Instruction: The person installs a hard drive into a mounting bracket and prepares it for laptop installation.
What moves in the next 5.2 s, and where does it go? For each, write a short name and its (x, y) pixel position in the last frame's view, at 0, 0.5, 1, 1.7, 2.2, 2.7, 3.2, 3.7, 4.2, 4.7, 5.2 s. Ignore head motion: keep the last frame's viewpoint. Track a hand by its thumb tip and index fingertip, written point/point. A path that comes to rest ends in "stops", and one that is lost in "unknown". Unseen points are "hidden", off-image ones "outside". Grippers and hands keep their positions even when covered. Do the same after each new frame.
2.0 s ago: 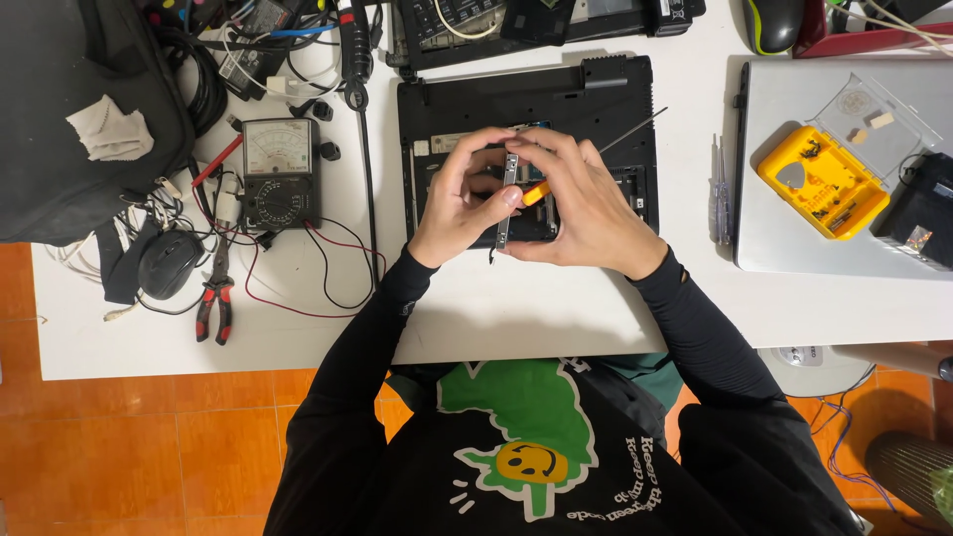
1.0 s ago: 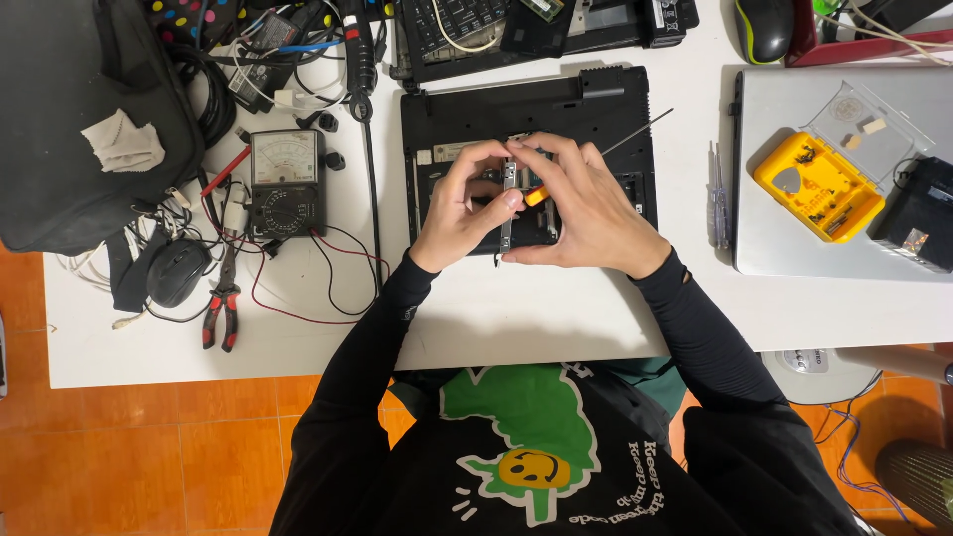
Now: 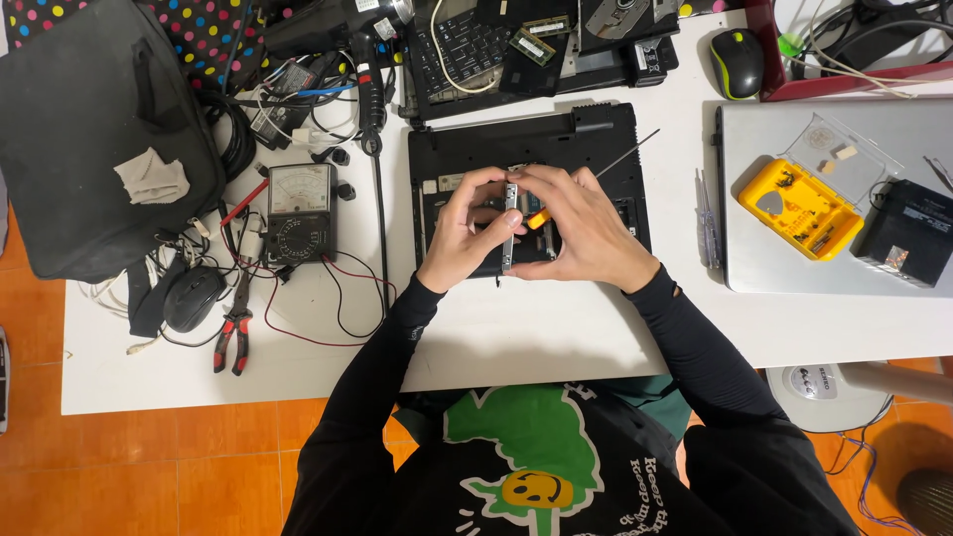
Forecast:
screwdriver with yellow and red handle: (541, 219) (536, 219) (553, 198) outside (839, 213) (831, 209) (834, 200) (646, 181) (580, 203) stops
left hand: (516, 217)/(507, 176) (513, 213)/(503, 174) (509, 204)/(500, 163) (518, 192)/(504, 155) (510, 197)/(500, 159) (515, 206)/(507, 166) (517, 209)/(508, 170) (522, 210)/(512, 168) (536, 216)/(523, 175) stops
right hand: (512, 279)/(515, 177) (509, 277)/(512, 172) (527, 250)/(536, 156) outside (831, 218)/(848, 225) (838, 220)/(859, 249) (846, 213)/(871, 240) (607, 187)/(607, 172) (547, 206)/(551, 192) stops

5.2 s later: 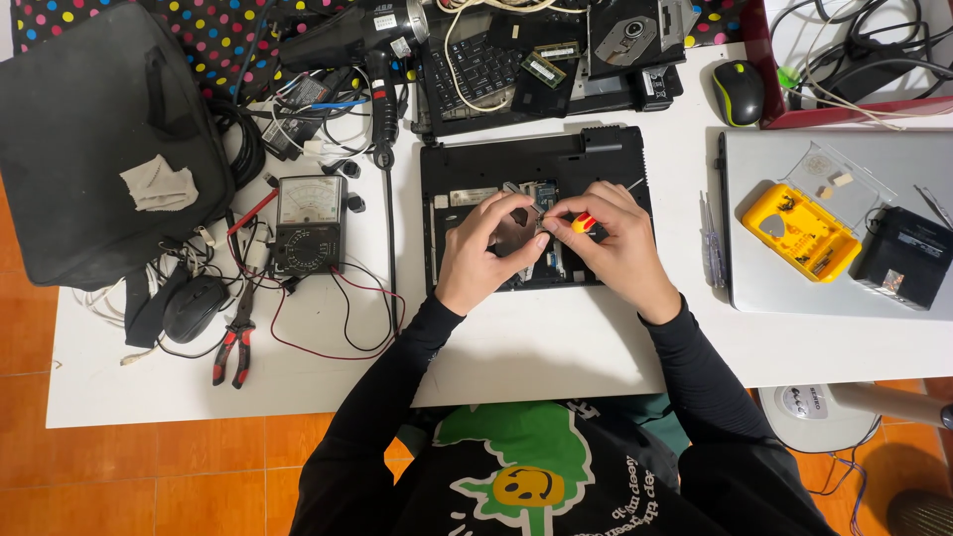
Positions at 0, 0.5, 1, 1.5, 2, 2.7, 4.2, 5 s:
hard drive in silver metal bracket: (527, 237) (528, 236) (530, 242) (528, 239) (528, 239) (531, 247) (531, 254) (531, 256)

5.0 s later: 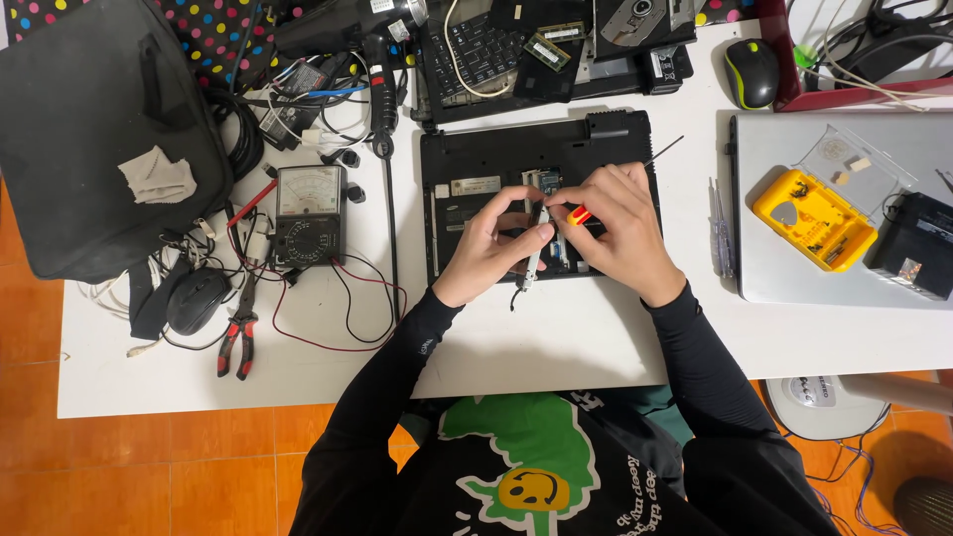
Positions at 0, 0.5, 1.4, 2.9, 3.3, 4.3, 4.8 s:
hard drive in silver metal bracket: (536, 243) (535, 241) (532, 241) (531, 243) (531, 244) (512, 240) (511, 242)
screwdriver with yellow and red handle: (579, 214) (580, 214) (578, 212) (570, 222) (568, 219) (659, 80) (613, 89)
left hand: (546, 230)/(544, 200) (544, 231)/(540, 200) (543, 228)/(541, 199) (541, 232)/(538, 204) (540, 232)/(535, 203) (519, 225)/(516, 196) (520, 227)/(515, 197)
right hand: (553, 214)/(556, 201) (550, 215)/(557, 199) (548, 214)/(558, 202) (548, 220)/(556, 202) (544, 218)/(561, 202) (637, 109)/(665, 62) (586, 118)/(611, 65)

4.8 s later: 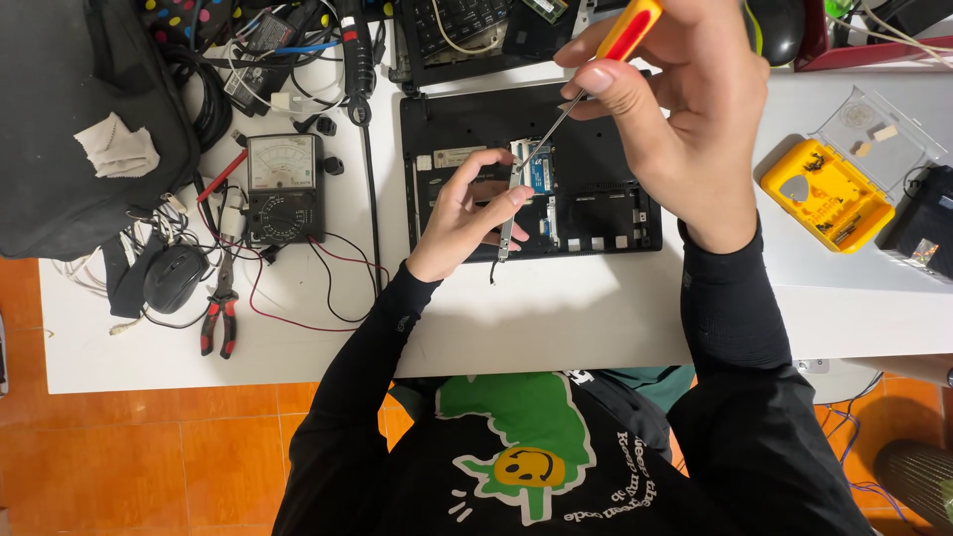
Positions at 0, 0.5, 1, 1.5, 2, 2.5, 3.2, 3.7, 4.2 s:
screwdriver with yellow and red handle: (628, 33) (622, 32) (638, 17) (624, 29) (580, 88) (551, 110) (558, 128) (553, 128) (555, 116)
right hand: (595, 69)/(628, 2) (589, 66)/(620, 2) (606, 58)/outside (598, 64)/(621, 9) (539, 113)/(559, 41) (522, 134)/(528, 67) (524, 148)/(532, 92) (533, 145)/(534, 92) (546, 126)/(535, 69)

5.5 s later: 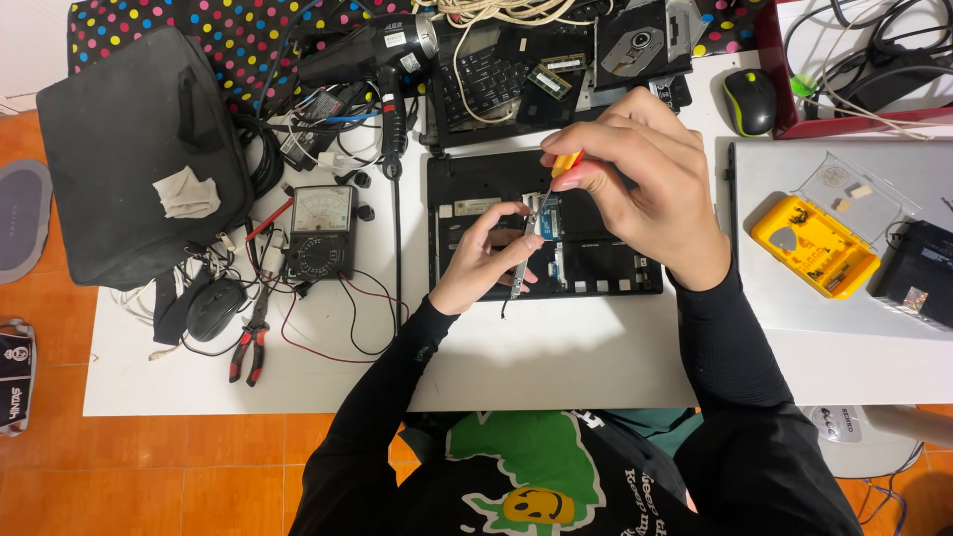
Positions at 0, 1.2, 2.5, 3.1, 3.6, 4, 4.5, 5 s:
screwdriver with yellow and red handle: (566, 162) (641, 120) (559, 262) stops
left hand: (534, 242)/(528, 214) (524, 230)/(520, 201) (528, 250)/(519, 196) (533, 254)/(530, 201) (534, 257)/(531, 200) (533, 262)/(527, 203) (532, 262)/(533, 230) (533, 264)/(536, 228)
right hand: (547, 176)/(552, 141) (619, 139)/(641, 77) (522, 319)/(545, 202) (519, 318)/(536, 201) (524, 312)/(537, 209) (529, 305)/(541, 208) stops

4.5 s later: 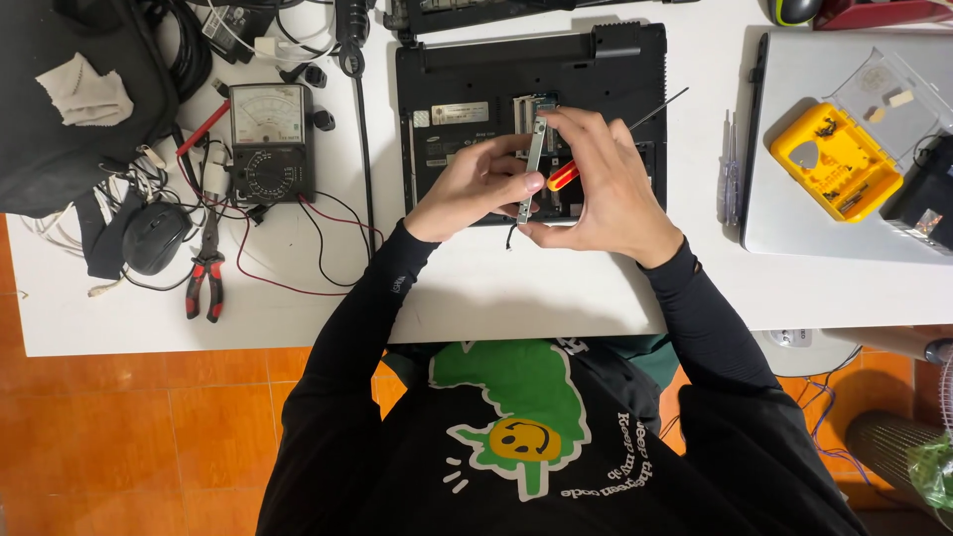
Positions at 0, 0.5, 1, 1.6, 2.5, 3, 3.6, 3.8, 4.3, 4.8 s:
hard drive in silver metal bracket: (532, 170) (533, 174) (533, 177) (523, 166) (535, 132) (531, 129) (541, 134) (542, 140) (519, 113) (514, 110)
screwdriver with yellow and red handle: (563, 176) (563, 178) (563, 182) (568, 183) (627, 377) (921, 164) (904, 160) (912, 158) (738, 138) (601, 161)
left hand: (534, 181)/(534, 141) (535, 184)/(537, 139) (534, 191)/(538, 138) (526, 180)/(525, 132) (548, 135)/(551, 109) (541, 135)/(546, 104) (547, 137)/(551, 114) (546, 143)/(547, 107) (530, 124)/(516, 84) (526, 117)/(497, 70)
right hand: (530, 229)/(548, 116) (533, 227)/(554, 117) (534, 230)/(550, 122) (526, 239)/(573, 106) (591, 357)/(596, 339) (911, 161)/(909, 159) (880, 163)/(896, 147) (879, 163)/(890, 152) (697, 136)/(706, 125) (571, 159)/(576, 150)

